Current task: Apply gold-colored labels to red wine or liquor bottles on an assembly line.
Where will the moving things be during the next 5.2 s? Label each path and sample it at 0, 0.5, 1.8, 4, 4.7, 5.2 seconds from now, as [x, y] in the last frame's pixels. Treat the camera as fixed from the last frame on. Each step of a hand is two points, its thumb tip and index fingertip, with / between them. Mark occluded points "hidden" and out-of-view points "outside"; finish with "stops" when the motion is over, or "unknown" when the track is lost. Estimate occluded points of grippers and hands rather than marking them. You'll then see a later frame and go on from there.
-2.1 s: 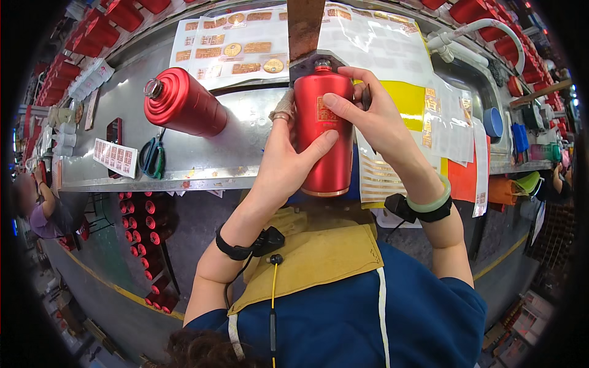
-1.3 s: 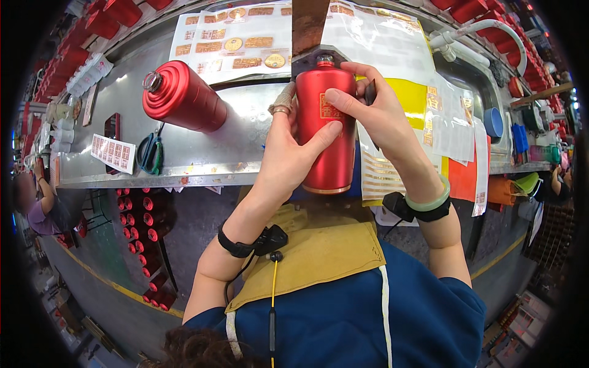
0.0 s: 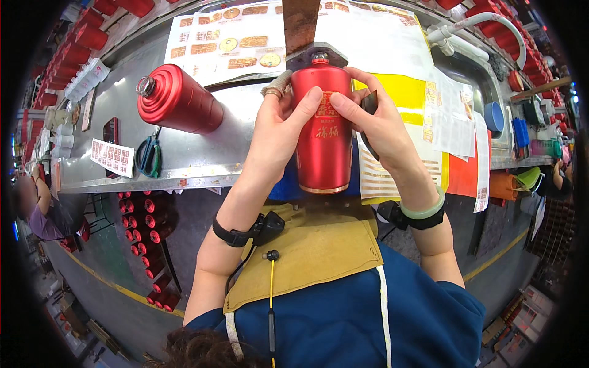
dark rubber scraper: [369, 110] [369, 132] [344, 172] [321, 98] [343, 137] [356, 163]
left hand: [316, 91]/[303, 77] [320, 113]/[299, 79] unknown
right hand: [331, 99]/[343, 76] [376, 118]/[370, 97] [344, 161]/[339, 139] [340, 121]/[326, 119] [347, 59]/[337, 46] [317, 190]/[352, 104]

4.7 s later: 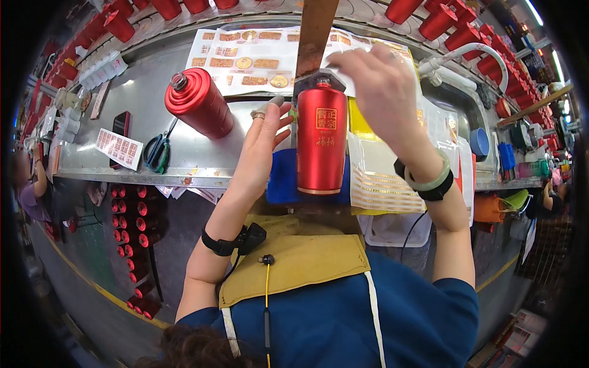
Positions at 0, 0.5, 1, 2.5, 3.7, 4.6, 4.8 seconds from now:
red bottle with square gold emblem: [321, 138] [319, 138] [217, 243] [141, 245] hidden hidden hidden
red bottle with embossed body: [201, 104] [201, 104] [201, 104] [201, 104] [323, 144] [314, 137] [314, 138]
dark rubber scraper: [337, 147] [347, 171] hidden [270, 199] [355, 165] hidden hidden
left hand: [269, 105]/[281, 101] [299, 84]/[315, 93] [173, 193]/[183, 176] [144, 238]/[136, 240] [309, 111]/[322, 119] [332, 163]/[298, 110] [330, 167]/[297, 115]
right hand: [346, 82]/[338, 71] [312, 194]/[347, 122] [226, 189]/[235, 166] [263, 158]/[254, 173] [330, 159]/[354, 124] [421, 130]/[426, 132] [452, 135]/[458, 140]

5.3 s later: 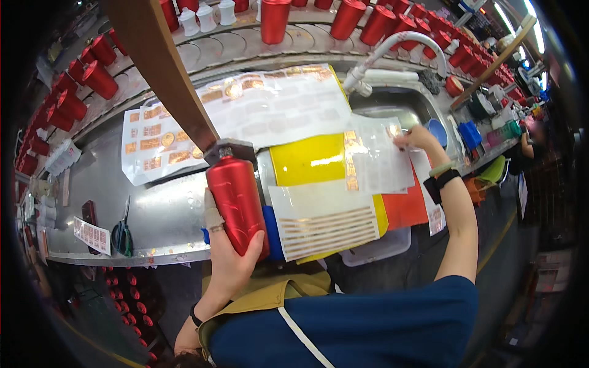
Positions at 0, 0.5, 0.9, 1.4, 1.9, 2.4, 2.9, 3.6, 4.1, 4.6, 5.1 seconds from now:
red bottle with embossed body: [238, 207] [236, 205] [247, 201] [246, 202] [247, 203] [247, 206] [247, 210] stops
dark rubber scraper: hidden hidden hidden hidden hidden [255, 161] [254, 157] [253, 157] [253, 157] [271, 148] [275, 180]
gold label with large characters: [395, 132] [396, 133] [382, 140] [347, 157] [244, 208] [231, 204] [226, 198] [226, 197] [226, 197] [226, 195] [231, 196]
left hand: [257, 234]/[209, 192] [259, 235]/[209, 191] [267, 235]/[211, 192] [261, 243]/[220, 193] [263, 254]/[215, 196] [245, 209]/[222, 173] [247, 208]/[226, 179] [247, 209]/[226, 178] [248, 211]/[227, 180] [239, 203]/[222, 174] [221, 184]/[216, 163]
right hand: [397, 140]/[406, 141] [404, 140]/[409, 139] [404, 118]/[405, 119] [397, 98]/[397, 96] [277, 180]/[255, 182] [235, 171]/[230, 162] [233, 168]/[230, 159] [233, 167]/[230, 159] [233, 168]/[229, 159] [243, 149]/[242, 143] [239, 179]/[248, 157]

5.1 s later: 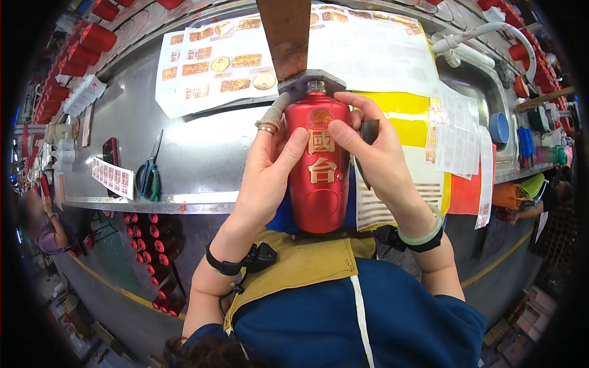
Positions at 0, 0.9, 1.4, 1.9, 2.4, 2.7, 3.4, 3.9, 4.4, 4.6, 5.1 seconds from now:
dark rubber scraper: [368, 136] [317, 88] [346, 120] [367, 143] [344, 130] [324, 120] [404, 88] [389, 122] [353, 117] [351, 115] [321, 65]
left hand: [301, 130]/[290, 100] [325, 146]/[297, 105] [310, 145]/[294, 111] [327, 170]/[298, 115] [291, 152]/[288, 115] [251, 140]/[288, 121] [313, 162]/[313, 112] [308, 117]/[301, 96] [315, 109]/[306, 99] [315, 105]/[307, 98] [243, 104]/[281, 88]
right hand: [327, 127]/[333, 101] [355, 94]/[317, 80] [359, 114]/[348, 92] [336, 145]/[342, 111] [335, 128]/[326, 119] [334, 135]/[323, 134] [405, 89]/[413, 69] [396, 120]/[398, 99] [363, 122]/[358, 105] [365, 117]/[356, 101] [335, 65]/[329, 51]

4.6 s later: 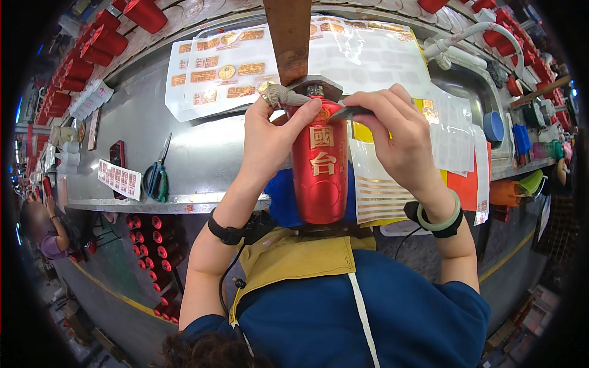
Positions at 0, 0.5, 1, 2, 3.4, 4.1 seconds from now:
dark rubber scraper: [348, 113] [321, 70] [442, 133] hidden hidden [374, 216]
gold label with large characters: [322, 144] [323, 140] [321, 141] [321, 144] [320, 129] hidden
thin gold strip: hidden hidden hidden hidden [374, 152] [324, 213]
left hand: [316, 106]/[309, 100] [252, 104]/[285, 92] [321, 146]/[321, 100] [314, 227]/[323, 150] [314, 204]/[287, 153] [326, 219]/[293, 161]
right hand: [360, 115]/[352, 101] [333, 70]/[328, 57] [417, 121]/[423, 126] [400, 72]/[399, 67] [385, 148]/[389, 137] [344, 218]/[346, 215]

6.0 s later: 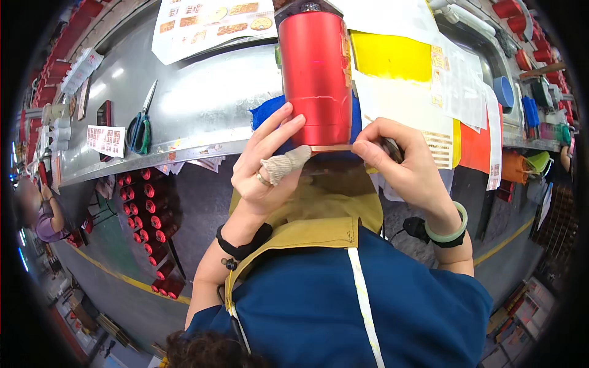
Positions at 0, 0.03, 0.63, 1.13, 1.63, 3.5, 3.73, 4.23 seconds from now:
gold label with large characters: [346, 55] [345, 55] [333, 52] [319, 52] [322, 53] hidden hidden hidden
thin gold strip: [329, 148] [329, 148] [330, 147] [330, 148] [334, 149] [335, 149] [344, 148] [344, 148]
left hand: [307, 144]/[311, 143] [307, 144]/[311, 142] [304, 146]/[301, 135] [315, 146]/[316, 140] [312, 148]/[318, 141] [312, 148]/[319, 146] [323, 147]/[331, 144] [326, 151]/[331, 145]

